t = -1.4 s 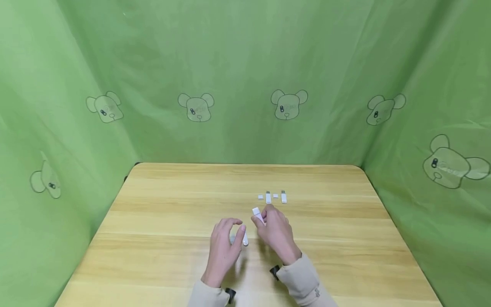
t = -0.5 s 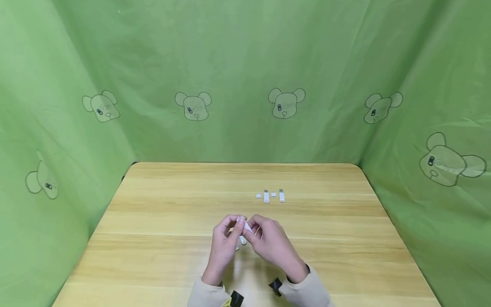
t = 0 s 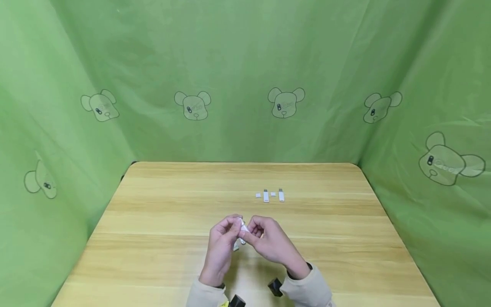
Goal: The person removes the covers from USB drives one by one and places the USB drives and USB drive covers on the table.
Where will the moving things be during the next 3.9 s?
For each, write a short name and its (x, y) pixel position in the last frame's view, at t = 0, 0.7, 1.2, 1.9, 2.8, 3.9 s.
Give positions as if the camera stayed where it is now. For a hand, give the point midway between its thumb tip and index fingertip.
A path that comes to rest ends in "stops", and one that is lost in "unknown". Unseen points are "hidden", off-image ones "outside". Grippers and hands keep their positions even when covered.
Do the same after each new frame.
white rectangular USB drive: (245, 229) (244, 229) (258, 226) (264, 193) (257, 184) (251, 196)
white square USB cap: (239, 221) (238, 220) (227, 218) (213, 216) (220, 220) (224, 223)
right hand: (256, 235) (256, 234) (270, 237) (275, 200) (268, 191) (262, 203)

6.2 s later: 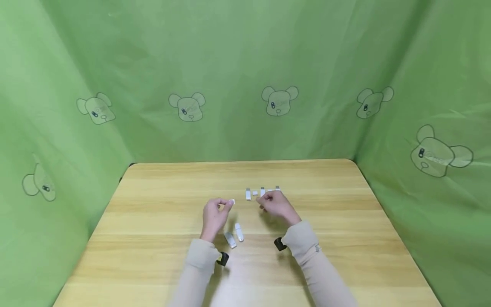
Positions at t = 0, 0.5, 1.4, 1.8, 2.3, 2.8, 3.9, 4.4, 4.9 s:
white square USB cap: (232, 202) (235, 194) hidden hidden (242, 195) stops
left hand: (244, 202) (248, 194) (251, 196) (252, 196) (251, 196) (251, 196) (242, 209) (238, 220) (238, 225)
right hand: (270, 201) (273, 197) (281, 212) (284, 221) (282, 222) (283, 219) (260, 214) (252, 217) (249, 222)

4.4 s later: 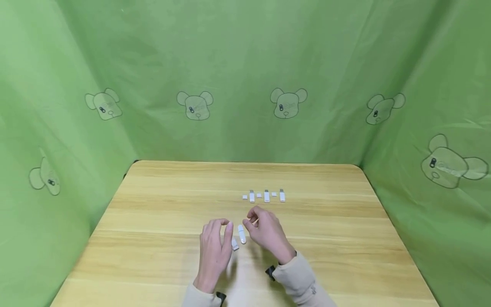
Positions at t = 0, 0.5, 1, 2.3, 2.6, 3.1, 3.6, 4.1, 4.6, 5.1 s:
white rounded USB drive: (242, 236) (242, 236) (241, 235) (245, 233) (245, 226) (240, 220) (237, 231) (234, 235) (234, 234) (240, 212)
white rounded USB cap: (240, 228) (240, 228) (240, 228) (240, 227) (241, 219) (235, 211) (230, 220) (228, 223) (210, 216) (214, 221)
left hand: (243, 222) (242, 227) (243, 229) (246, 230) (246, 229) (244, 220) (248, 221) (240, 222) (224, 218) (228, 222)
right hand: (257, 220) (253, 225) (254, 233) (257, 235) (257, 227) (251, 223) (249, 235) (249, 244) (250, 242) (252, 219)

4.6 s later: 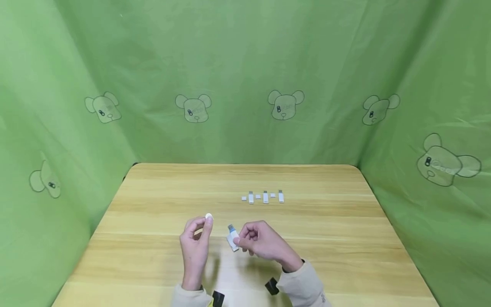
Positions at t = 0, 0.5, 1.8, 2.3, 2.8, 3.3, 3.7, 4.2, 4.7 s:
white rounded USB drive: (233, 234) (238, 213) (238, 200) stops
white rounded USB cap: (209, 217) (213, 222) (227, 226) (229, 226) (228, 225) (224, 211) (225, 204) (226, 198) hidden
left hand: (223, 218) (227, 222) (240, 228) (241, 228) (240, 226) (237, 212) (238, 205) (239, 200) (241, 199)
right hand: (249, 242) (251, 220) (250, 207) (250, 206) (250, 207) (254, 207) (264, 202) (271, 206) (279, 210)

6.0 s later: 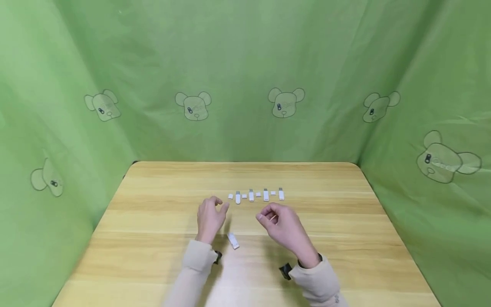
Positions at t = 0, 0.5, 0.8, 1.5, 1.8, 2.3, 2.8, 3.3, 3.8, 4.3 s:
white rectangular USB drive: (232, 239) (232, 239) (232, 239) (232, 239) (231, 235) (231, 233) (234, 216) (235, 210) (234, 209) (235, 218)
white square USB cap: (236, 246) (236, 246) (236, 246) hidden hidden hidden (234, 225) (232, 218) (227, 215) (233, 209)
left hand: (238, 203) (235, 213) (233, 220) (233, 226) (234, 226) (234, 228) (237, 225) (247, 219) (244, 217) (255, 226)
right hand: (270, 217) (258, 221) (250, 224) (242, 230) (243, 231) (243, 231) (243, 212) (248, 204) (248, 205) (243, 212)

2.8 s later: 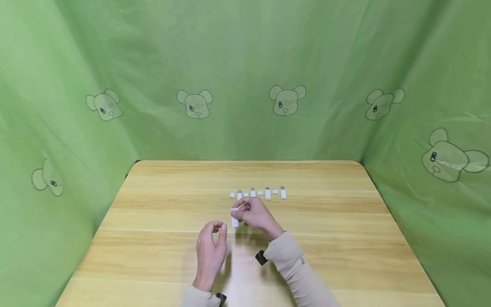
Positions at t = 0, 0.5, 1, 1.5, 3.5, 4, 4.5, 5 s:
white rectangular USB drive: (235, 216) (236, 210) (234, 209) (236, 218) (237, 220) (238, 195) (231, 182) (225, 189)
white square USB cap: (235, 224) (233, 217) (227, 215) (234, 208) hidden (206, 224) (209, 223) (214, 224)
left hand: (238, 224) (248, 218) (245, 216) (256, 225) unknown
right hand: (244, 211) (249, 203) (249, 204) (244, 211) (251, 225) (251, 201) (243, 189) (238, 195)

